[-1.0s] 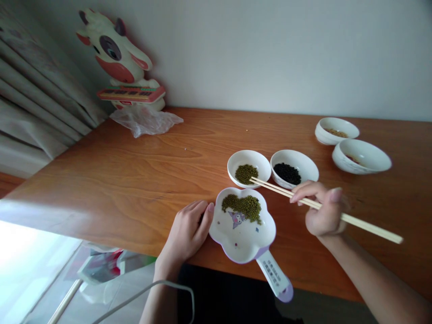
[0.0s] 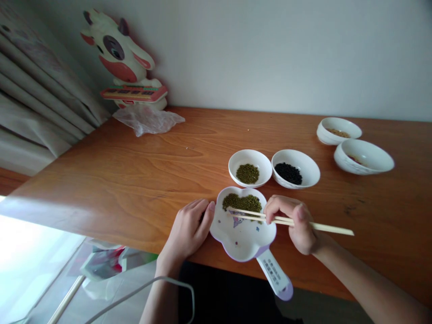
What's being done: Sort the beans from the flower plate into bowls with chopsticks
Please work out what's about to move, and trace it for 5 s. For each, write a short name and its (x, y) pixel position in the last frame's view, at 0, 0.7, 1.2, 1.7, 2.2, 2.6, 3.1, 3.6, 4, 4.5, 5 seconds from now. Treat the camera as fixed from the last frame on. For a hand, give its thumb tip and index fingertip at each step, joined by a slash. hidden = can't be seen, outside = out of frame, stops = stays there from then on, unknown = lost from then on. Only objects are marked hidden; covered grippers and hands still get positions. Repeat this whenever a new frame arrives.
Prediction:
pair of wooden chopsticks: (292, 222) (290, 227) (290, 229) (298, 225) (296, 224) (299, 225) (294, 225) (298, 225) (300, 218) (300, 224) (300, 227)
right hand: (303, 211)/(272, 226) (293, 216)/(270, 229) (283, 218)/(267, 230) (308, 216)/(276, 228) (304, 212)/(275, 227) (310, 215)/(278, 229) (302, 213)/(273, 228) (300, 211)/(277, 229) (313, 203)/(280, 222) (310, 214)/(278, 229) (292, 213)/(278, 229)

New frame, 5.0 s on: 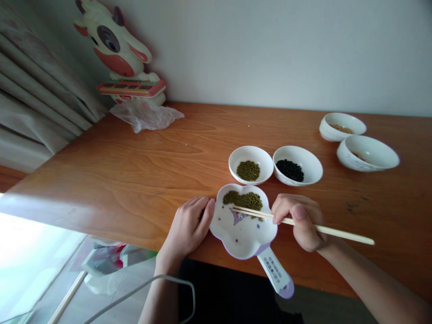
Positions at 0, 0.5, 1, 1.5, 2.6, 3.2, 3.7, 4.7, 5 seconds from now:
pair of wooden chopsticks: (302, 225) (305, 223) (304, 222) (336, 219) (327, 212) (327, 214) (293, 230) (304, 225) (321, 215)
right hand: (294, 210)/(279, 227) (313, 215)/(280, 227) (304, 208)/(281, 227) (380, 214)/(309, 218) (327, 200)/(293, 203) (344, 203)/(296, 211) (297, 228)/(268, 231) (308, 215)/(278, 225) (329, 208)/(291, 205)

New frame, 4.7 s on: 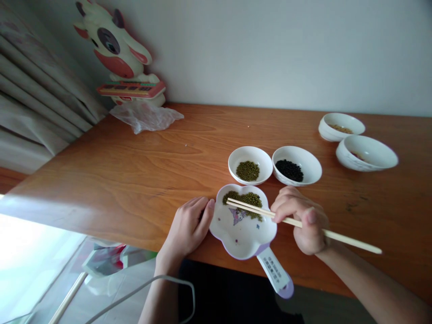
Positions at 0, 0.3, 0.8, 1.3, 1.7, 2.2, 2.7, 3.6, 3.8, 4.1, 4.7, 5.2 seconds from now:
pair of wooden chopsticks: (302, 225) (320, 214) (305, 213) (304, 231) (290, 222) (298, 225) (305, 213) (306, 221) (291, 223) (289, 224) (292, 223) (287, 226)
right hand: (307, 215)/(277, 225) (327, 208)/(290, 205) (300, 201)/(281, 205) (310, 231)/(276, 232) (291, 215)/(268, 223) (300, 215)/(274, 226) (304, 202)/(281, 204) (316, 209)/(279, 220) (296, 213)/(268, 226) (288, 214)/(264, 224) (299, 216)/(268, 224) (284, 220)/(265, 228)

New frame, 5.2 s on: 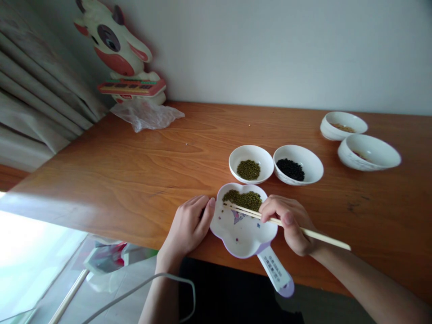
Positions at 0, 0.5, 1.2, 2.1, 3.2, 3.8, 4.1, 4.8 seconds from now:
pair of wooden chopsticks: (288, 225) (286, 226) (290, 228) (321, 214) (297, 226) (293, 224) (291, 224) (330, 207)
right hand: (285, 220)/(266, 227) (279, 219)/(266, 228) (289, 221)/(265, 226) (345, 202)/(292, 212) (306, 218)/(273, 230) (308, 218)/(270, 225) (295, 216)/(268, 227) (365, 200)/(303, 202)

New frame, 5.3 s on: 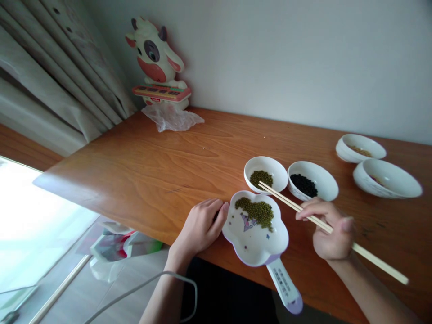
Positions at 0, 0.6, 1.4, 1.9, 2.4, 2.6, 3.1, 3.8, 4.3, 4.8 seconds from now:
pair of wooden chopsticks: (328, 229) (308, 248) (331, 234) (334, 226) (326, 224) (322, 226) (339, 224) (333, 221) (331, 231) (322, 228)
right hand: (347, 221)/(303, 220) (307, 241)/(281, 242) (341, 211)/(310, 244) (346, 198)/(320, 237) (330, 200)/(306, 230) (326, 202)/(305, 235) (346, 199)/(313, 226) (334, 196)/(307, 221) (341, 211)/(315, 238) (324, 206)/(305, 234)

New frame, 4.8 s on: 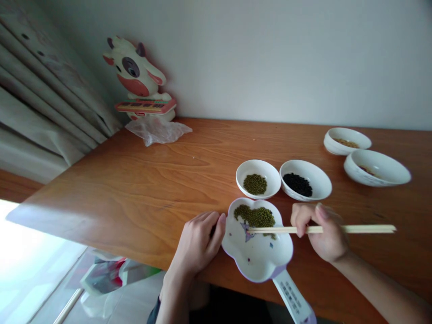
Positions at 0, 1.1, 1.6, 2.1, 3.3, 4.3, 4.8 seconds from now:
pair of wooden chopsticks: (319, 229) (315, 234) (307, 234) (307, 235) (328, 213) (307, 225) (308, 229)
right hand: (318, 205)/(304, 237) (327, 214)/(295, 239) (315, 216)/(286, 236) (311, 216)/(283, 240) (342, 195)/(303, 210) (318, 203)/(288, 231) (319, 212)/(287, 235)

